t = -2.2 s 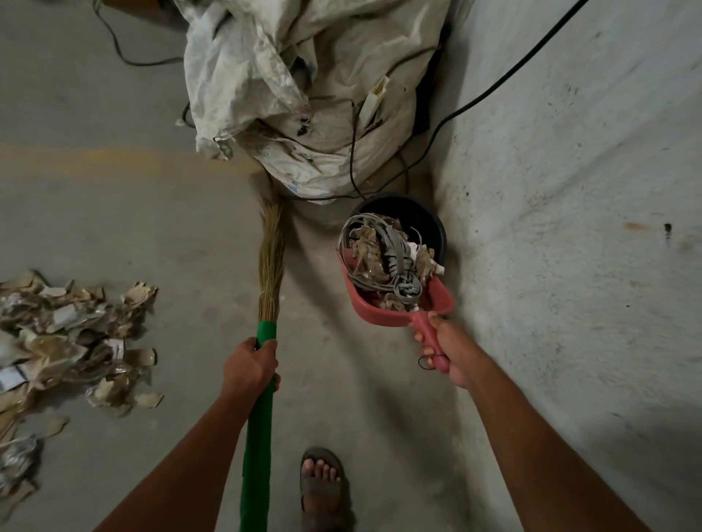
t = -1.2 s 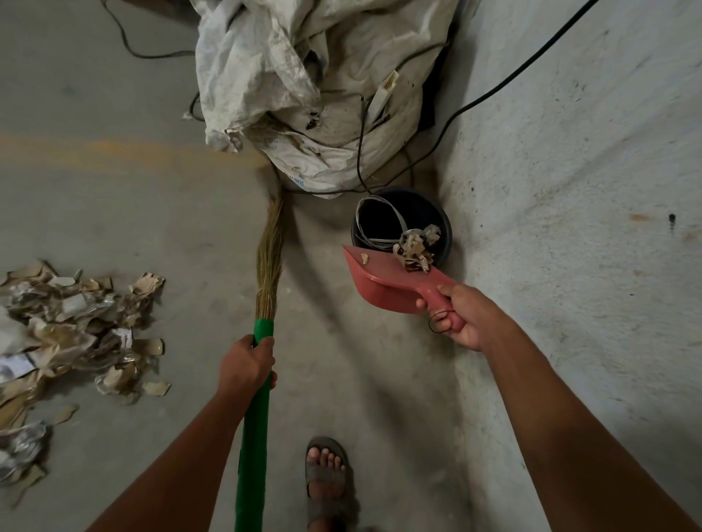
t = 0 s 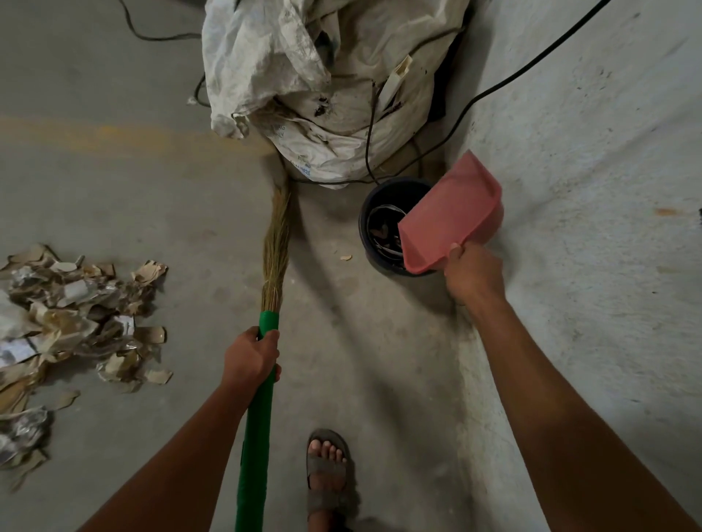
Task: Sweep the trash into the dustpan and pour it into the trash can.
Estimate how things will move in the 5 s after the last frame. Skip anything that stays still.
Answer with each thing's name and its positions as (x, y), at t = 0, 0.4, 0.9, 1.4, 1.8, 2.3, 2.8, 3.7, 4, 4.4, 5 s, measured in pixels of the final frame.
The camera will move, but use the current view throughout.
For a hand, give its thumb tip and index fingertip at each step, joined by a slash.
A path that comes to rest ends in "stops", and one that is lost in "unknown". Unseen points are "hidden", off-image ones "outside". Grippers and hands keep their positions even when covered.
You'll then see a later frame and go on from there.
grass broom with green handle: (269, 317) (279, 324) (324, 344) (172, 419) (177, 392) (148, 377) (129, 440) outside outside outside outside
red plastic dustpan: (452, 216) (425, 218) (412, 236) (317, 272) (248, 300) (234, 322) (196, 337) (142, 410) (134, 436) (84, 458) (72, 450)
pile of cardboard and paper scraps: (75, 326) (75, 326) (75, 326) (75, 326) (75, 326) (62, 333) (33, 346) (33, 346) (7, 353) outside outside
left hand: (274, 332)/(271, 337) (283, 340)/(279, 340) (328, 356)/(323, 367) (183, 424)/(187, 442) (188, 405)/(191, 412) (156, 389)/(160, 394) (135, 468)/(135, 454) outside outside outside outside
right hand: (459, 240)/(456, 256) (426, 236)/(432, 245) (418, 272)/(415, 283) (336, 323)/(330, 329) (265, 353)/(269, 354) (250, 370)/(253, 374) (219, 381)/(217, 386) (162, 448)/(168, 454) (154, 469)/(163, 474) (103, 489)/(114, 494) (94, 469)/(109, 480)

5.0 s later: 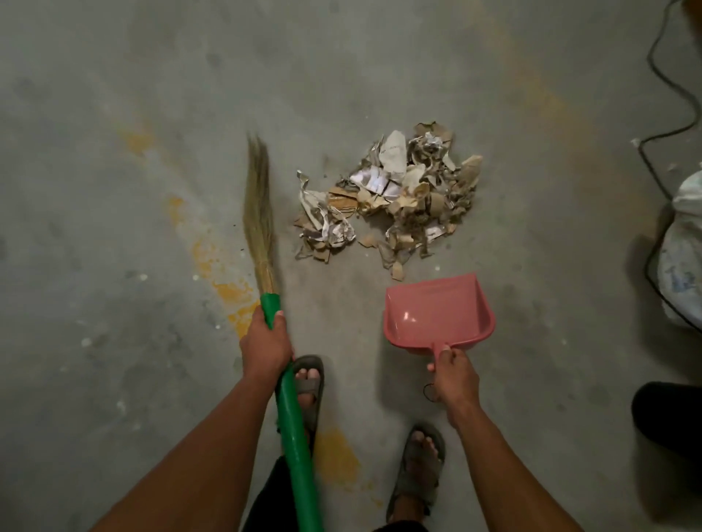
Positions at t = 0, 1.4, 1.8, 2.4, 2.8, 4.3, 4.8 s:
grass broom with green handle: (270, 301) (326, 342) (367, 315) (358, 304) (302, 255) (360, 200) (395, 206)
red plastic dustpan: (439, 316) (443, 310) (447, 316) (457, 310) (450, 310) (402, 288) (421, 250)
pile of cardboard and paper scraps: (401, 195) (401, 195) (412, 196) (423, 187) (423, 187) (423, 187) (420, 181)
left hand: (278, 310)/(273, 311) (331, 351)/(318, 347) (373, 330)/(353, 312) (365, 324)/(343, 300) (312, 263)/(292, 257) (359, 215)/(347, 193) (394, 217)/(387, 198)
right hand: (448, 346)/(437, 358) (459, 339)/(450, 352) (463, 345)/(455, 358) (470, 343)/(459, 356) (462, 347)/(450, 360) (409, 319)/(394, 330) (425, 278)/(411, 285)

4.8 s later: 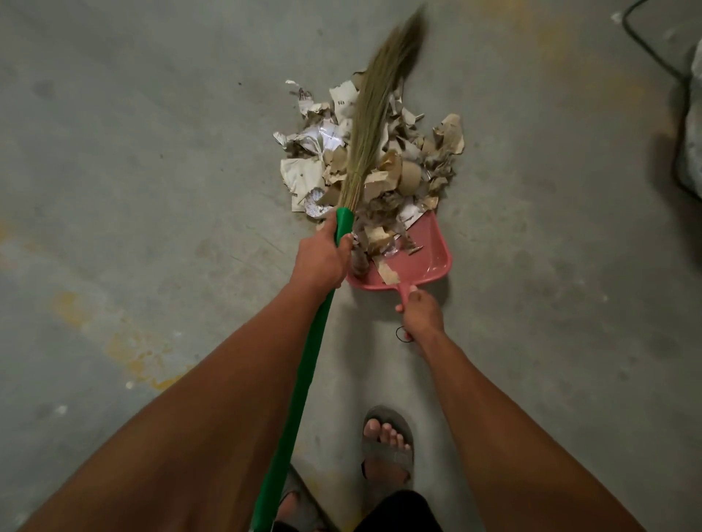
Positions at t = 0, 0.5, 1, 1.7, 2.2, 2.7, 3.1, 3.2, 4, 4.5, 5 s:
grass broom with green handle: (344, 215) (340, 260) (327, 231) (335, 258) (438, 275) (638, 351) outside outside outside outside outside
red plastic dustpan: (399, 256) (399, 236) (410, 266) (484, 278) (652, 305) outside outside outside outside outside outside
bunch of cardboard scraps with white strips: hidden hidden (392, 247) (460, 252) (625, 261) outside outside outside outside outside outside
left hand: (348, 231)/(331, 205) (343, 281)/(324, 251) (332, 256)/(305, 223) (340, 290)/(304, 246) (444, 309)/(407, 262) (648, 389)/(604, 331) outside outside outside outside outside
right hand: (417, 291)/(402, 304) (415, 269)/(399, 278) (429, 316)/(416, 334) (516, 359)/(491, 369) (677, 412)/(643, 418) outside outside outside outside outside outside

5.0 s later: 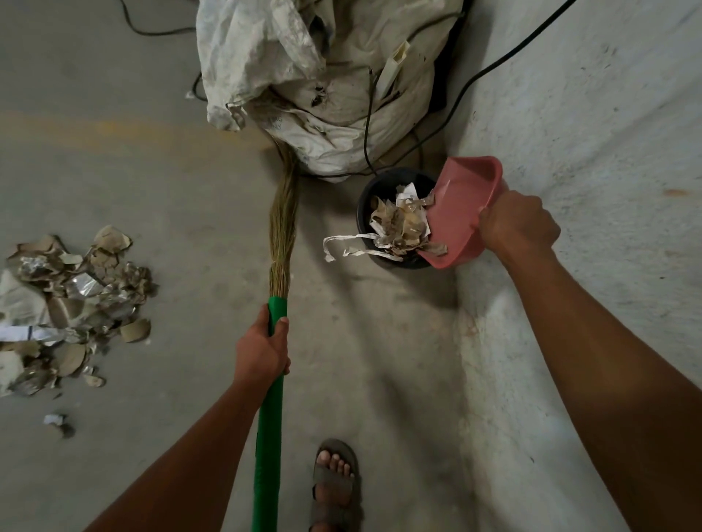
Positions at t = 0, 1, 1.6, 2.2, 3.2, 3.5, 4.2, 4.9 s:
grass broom with green handle: (279, 304) (287, 312) (297, 312) (295, 317) (328, 356) (334, 350) (322, 345) (283, 358)
red plastic dustpan: (463, 212) (474, 178) (421, 203) (441, 228) (429, 267) (460, 251) (411, 218) (436, 204)
bunch of cardboard scraps with white strips: (399, 223) (397, 227) (387, 235) (383, 231) (387, 225) (388, 234) stops
left hand: (284, 319)/(267, 302) (293, 329)/(275, 312) (303, 326)/(285, 310) (303, 331)/(288, 319) (330, 381)/(312, 348) (335, 374)/(317, 343) (325, 372)/(308, 342) (288, 382)/(268, 356)
right hand: (489, 208)/(505, 213) (492, 199)/(510, 208) (427, 230)/(436, 228) (445, 270)/(446, 281) (424, 320)/(421, 327) (447, 317)/(447, 319) (416, 250)/(426, 253) (439, 244)/(444, 251)

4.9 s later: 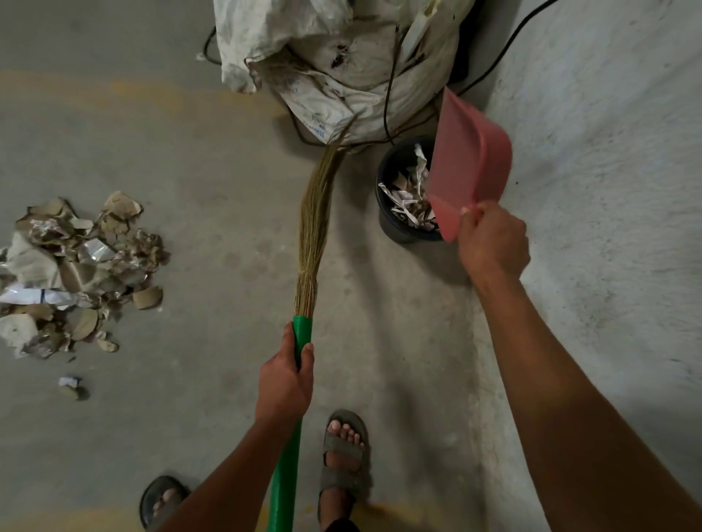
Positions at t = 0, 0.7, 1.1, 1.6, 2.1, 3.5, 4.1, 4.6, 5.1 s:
grass broom with green handle: (303, 322) (294, 330) (303, 316) (302, 322) (303, 322) (168, 371) (35, 443) (47, 509) (93, 423)
red plastic dustpan: (468, 165) (422, 178) (432, 169) (465, 148) (434, 181) (235, 252) (133, 322) (131, 331) (169, 331)
pile of cardboard and paper scraps: (79, 274) (79, 274) (79, 274) (79, 274) (79, 274) (79, 274) (79, 274) (79, 274) (65, 269)
left hand: (308, 346)/(287, 321) (298, 353)/(278, 329) (308, 336)/(288, 314) (307, 345)/(287, 319) (307, 344)/(288, 320) (172, 382)/(168, 382) (43, 463)/(32, 444) (51, 511)/(62, 516) (100, 427)/(117, 425)
right hand: (470, 207)/(473, 215) (427, 204)/(444, 204) (434, 207)/(447, 210) (475, 197)/(481, 200) (454, 213)/(465, 227) (254, 303)/(264, 317) (153, 354)/(170, 372) (155, 357)/(173, 370) (187, 351)/(205, 364)

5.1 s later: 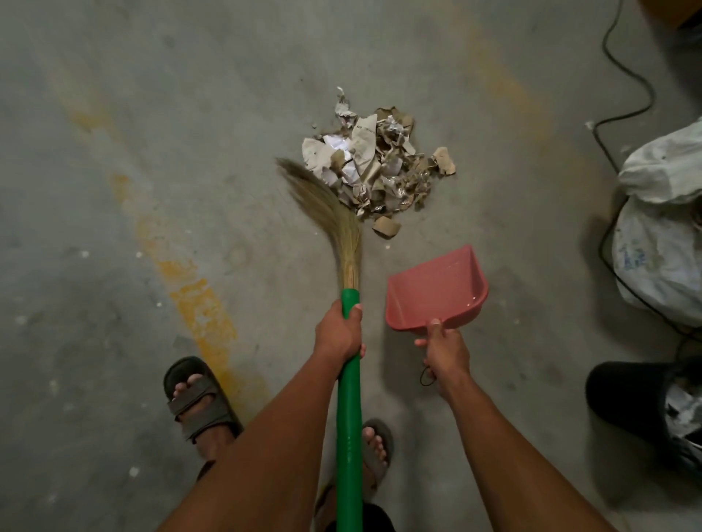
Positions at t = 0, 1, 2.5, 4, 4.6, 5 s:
grass broom with green handle: (350, 296) (299, 214) (307, 131) (360, 151) (359, 183) (348, 173)
red plastic dustpan: (437, 292) (412, 267) (376, 222) (390, 226) (389, 198) (391, 201)
left hand: (355, 306)/(355, 312) (308, 219)/(300, 227) (307, 141)/(297, 129) (361, 157)/(355, 157) (359, 189)/(351, 182) (345, 183)/(337, 170)
right hand: (436, 319)/(426, 337) (419, 293)/(410, 310) (373, 247)/(362, 264) (396, 250)/(387, 259) (391, 219)/(381, 232) (395, 231)/(382, 241)

